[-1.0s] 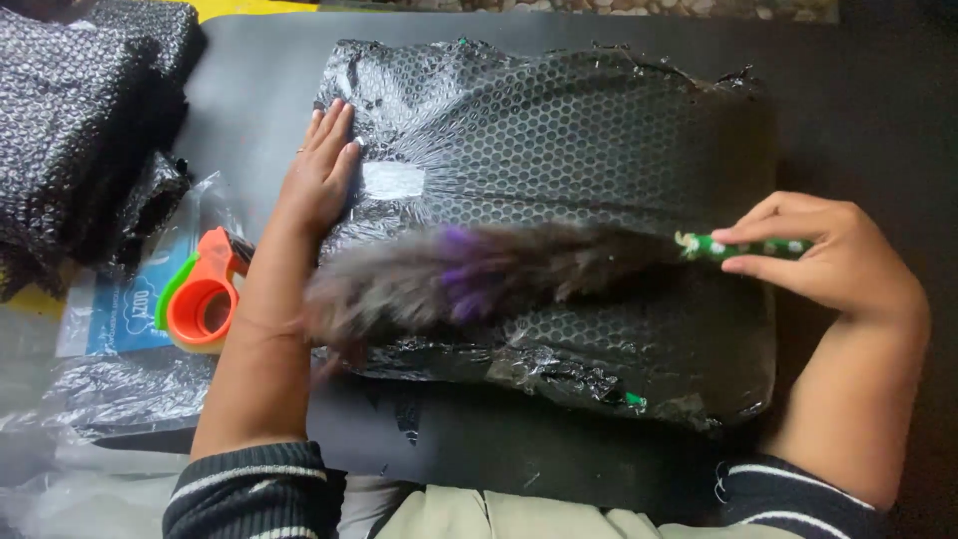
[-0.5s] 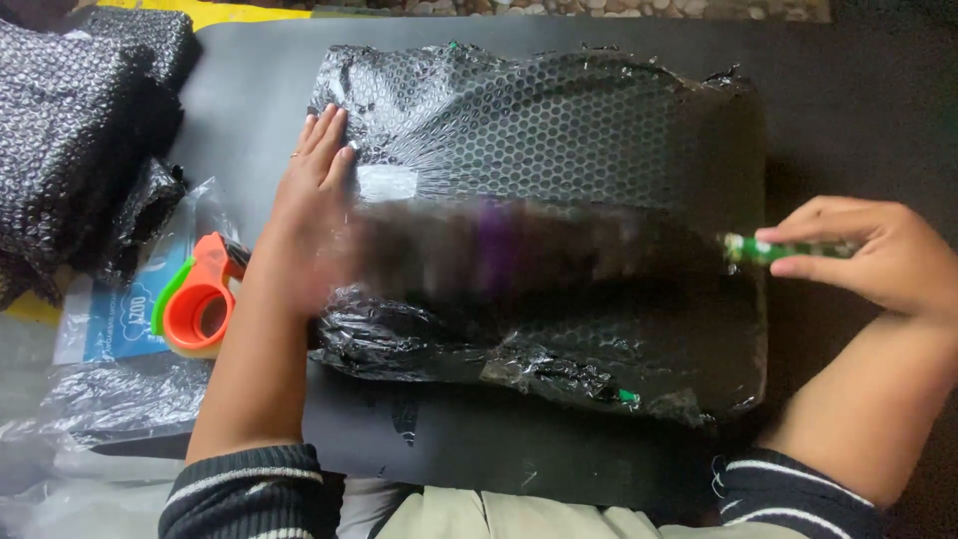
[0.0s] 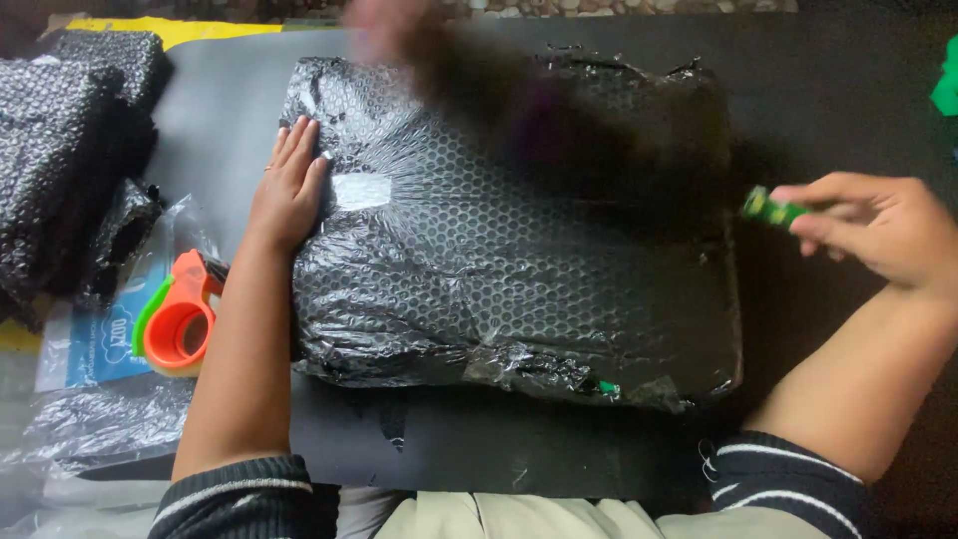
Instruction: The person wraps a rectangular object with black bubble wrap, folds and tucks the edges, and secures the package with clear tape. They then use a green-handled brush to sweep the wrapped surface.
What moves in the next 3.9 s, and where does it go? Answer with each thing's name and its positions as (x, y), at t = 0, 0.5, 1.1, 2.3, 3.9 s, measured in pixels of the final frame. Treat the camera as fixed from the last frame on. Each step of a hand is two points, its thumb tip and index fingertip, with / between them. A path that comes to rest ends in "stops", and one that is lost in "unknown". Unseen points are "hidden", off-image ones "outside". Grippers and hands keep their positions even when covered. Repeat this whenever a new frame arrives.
feather duster with green handle: (599, 142) (650, 100) (655, 127) (763, 130) hidden
black bubble-wrapped rectangular package: (512, 231) (515, 227) (510, 226) (506, 225) (526, 200)
left hand: (321, 160)/(314, 123) (324, 159)/(317, 122) (322, 162)/(316, 124) (484, 403)/(489, 360) (45, 430)/(8, 373)
right hand: (793, 227)/(778, 197) (796, 203)/(785, 175) (821, 220)/(807, 195) (892, 229)/(889, 208) (806, 205)/(810, 177)

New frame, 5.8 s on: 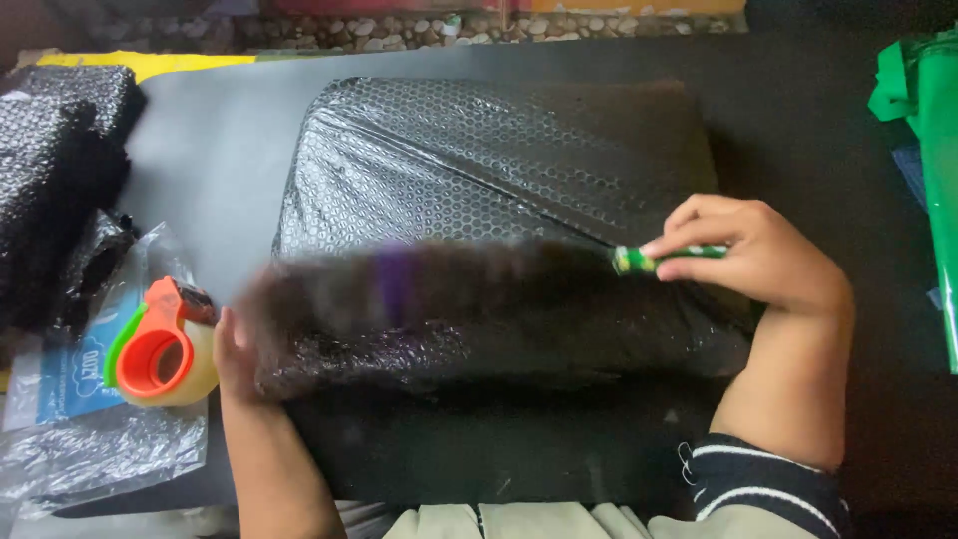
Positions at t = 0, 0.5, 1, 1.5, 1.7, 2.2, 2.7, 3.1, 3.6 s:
feather duster with green handle: (486, 277) (455, 252) (476, 184) (540, 158) (538, 259) (549, 266) (575, 193) (641, 125) (652, 149)
left hand: (226, 309)/(270, 269) (243, 310)/(255, 274) (223, 302)/(223, 295) (220, 300)/(241, 312) (228, 299)/(228, 325) (248, 306)/(228, 297) (251, 317)/(233, 328) (252, 314)/(252, 309) (251, 314)/(256, 306)
right hand: (662, 278)/(645, 252) (639, 275)/(634, 254) (632, 246)/(629, 227) (685, 233)/(684, 211) (737, 262)/(723, 239) (751, 257)/(735, 234) (758, 240)/(753, 221) (755, 198)/(750, 184) (806, 220)/(797, 210)

